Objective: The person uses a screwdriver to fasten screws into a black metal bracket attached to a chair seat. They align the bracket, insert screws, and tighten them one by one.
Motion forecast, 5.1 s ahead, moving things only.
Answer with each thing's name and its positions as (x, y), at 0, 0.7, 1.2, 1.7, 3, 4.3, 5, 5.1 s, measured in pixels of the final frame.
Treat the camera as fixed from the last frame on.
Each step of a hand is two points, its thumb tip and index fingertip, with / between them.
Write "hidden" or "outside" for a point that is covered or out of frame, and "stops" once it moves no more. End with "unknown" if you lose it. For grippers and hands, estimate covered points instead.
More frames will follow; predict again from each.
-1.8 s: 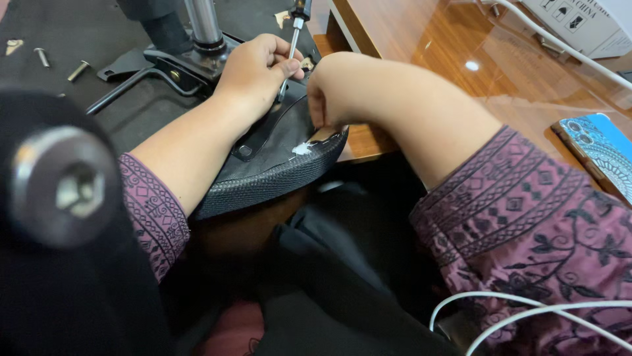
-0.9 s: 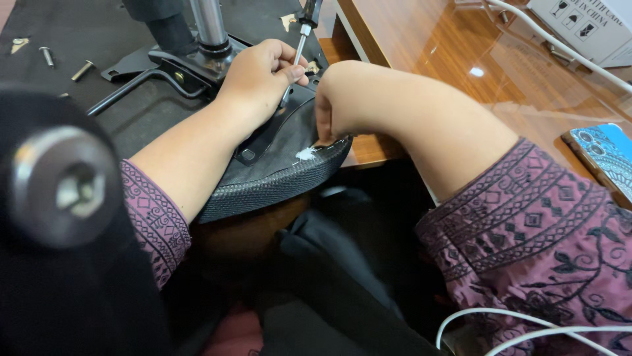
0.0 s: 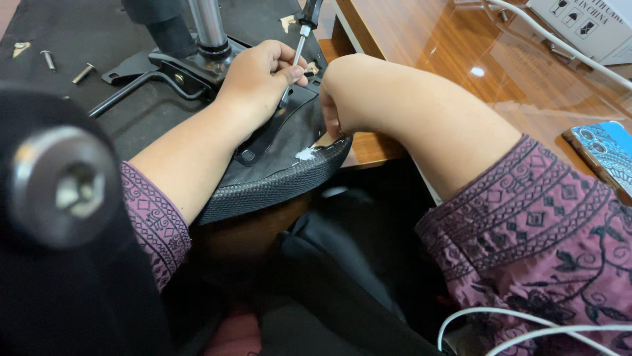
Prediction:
right hand: (346, 133)/(338, 131) (338, 132)/(356, 129) (339, 137)/(362, 133) (340, 136)/(361, 139) (339, 140)/(334, 132) (344, 138)/(341, 134) (331, 126)/(360, 128) (337, 134)/(347, 129)

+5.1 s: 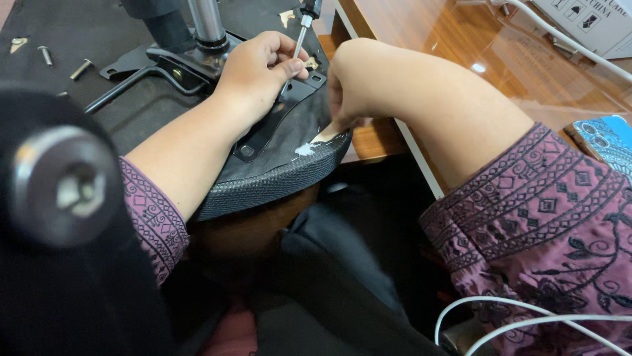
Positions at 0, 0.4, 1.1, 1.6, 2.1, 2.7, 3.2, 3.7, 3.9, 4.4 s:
right hand: (336, 128)/(346, 123) (338, 127)/(349, 125) (334, 122)/(359, 121) (336, 121)/(358, 123) (345, 121)/(355, 127) (353, 126)/(351, 126) (346, 128)/(348, 126) (341, 127)/(347, 122) (333, 125)/(354, 121) (344, 132)/(343, 125)

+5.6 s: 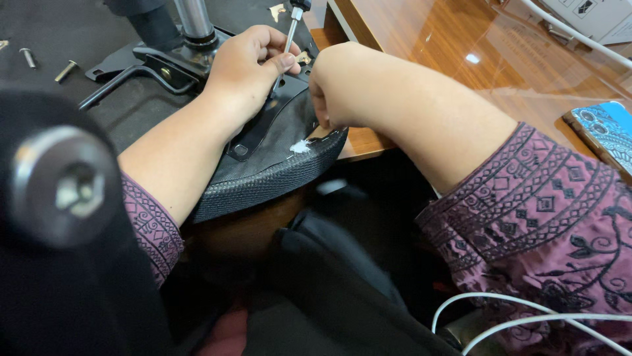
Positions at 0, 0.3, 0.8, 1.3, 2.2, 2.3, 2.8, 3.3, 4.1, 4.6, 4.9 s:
right hand: (332, 127)/(332, 119) (341, 118)/(346, 110) (326, 118)/(324, 119) (334, 118)/(345, 107) (325, 104)/(328, 105) (325, 106)/(328, 104) (329, 106)/(328, 106) (339, 112)/(336, 108) (339, 117)/(343, 100) (333, 119)/(343, 109) (343, 122)/(336, 120)

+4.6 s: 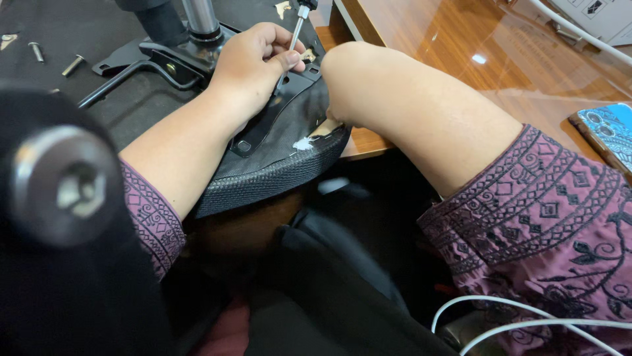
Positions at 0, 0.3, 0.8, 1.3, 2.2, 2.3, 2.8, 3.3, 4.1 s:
black-handled screwdriver: (303, 12) (304, 13) (302, 9) (304, 7) (298, 18) (300, 16) (276, 17) (216, 51) (135, 47)
silver screw: hidden hidden (339, 116) (338, 119) (335, 123) (332, 114) (266, 59) (220, 78) (169, 97)
left hand: (296, 52)/(300, 50) (297, 54)/(301, 50) (294, 51)/(298, 47) (292, 55)/(296, 52) (292, 58)/(297, 54) (291, 60)/(295, 55) (276, 60)/(273, 51) (196, 118)/(201, 110) (168, 137)/(173, 125)
right hand: (339, 115)/(349, 105) (349, 118)/(342, 117) (329, 117)/(342, 112) (351, 113)/(335, 115) (346, 112)/(334, 112) (344, 103)/(335, 103) (276, 56)/(287, 48) (233, 66)/(244, 59) outside/(156, 38)

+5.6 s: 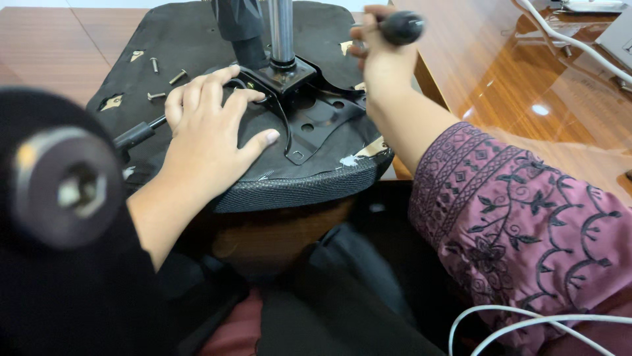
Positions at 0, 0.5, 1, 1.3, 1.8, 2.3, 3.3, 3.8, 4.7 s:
black-handled screwdriver: (393, 28) (330, 59) (315, 78) (318, 75) (324, 74) (330, 65) (309, 89) (306, 94) (301, 96)
black metal bracket with chrome post and lever: (283, 81) (283, 82) (284, 81) (286, 81) (280, 85) (271, 80) (259, 65) (268, 59) (271, 58)
left hand: (275, 140)/(257, 96) (315, 168)/(274, 87) (297, 168)/(286, 118) (298, 174)/(291, 137) (299, 175)/(282, 144) (267, 162)/(259, 139) (217, 121)/(229, 93) (216, 110)/(211, 94) (223, 102)/(203, 110)
right hand: (368, 25)/(370, 15) (304, 63)/(319, 55) (295, 103)/(307, 69) (293, 102)/(310, 66) (296, 99)/(314, 62) (304, 88)/(317, 59) (310, 94)/(304, 85) stops

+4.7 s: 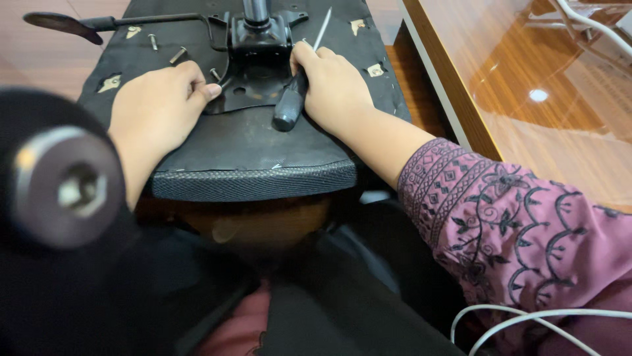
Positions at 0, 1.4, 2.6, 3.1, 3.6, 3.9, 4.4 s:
black-handled screwdriver: (299, 81) (303, 78) (310, 69) (320, 70) (343, 50) (327, 71) (328, 70)
left hand: (216, 89)/(196, 96) (219, 90)/(197, 100) (213, 91)/(208, 92) (210, 90)/(206, 92) (203, 86)/(203, 85) (193, 81)/(196, 80) (205, 93)/(204, 85)
right hand: (307, 79)/(300, 67) (309, 77)/(302, 67) (312, 75)/(310, 64) (320, 77)/(316, 66) (334, 59)/(341, 45) (320, 78)/(327, 60) (326, 79)/(323, 67)

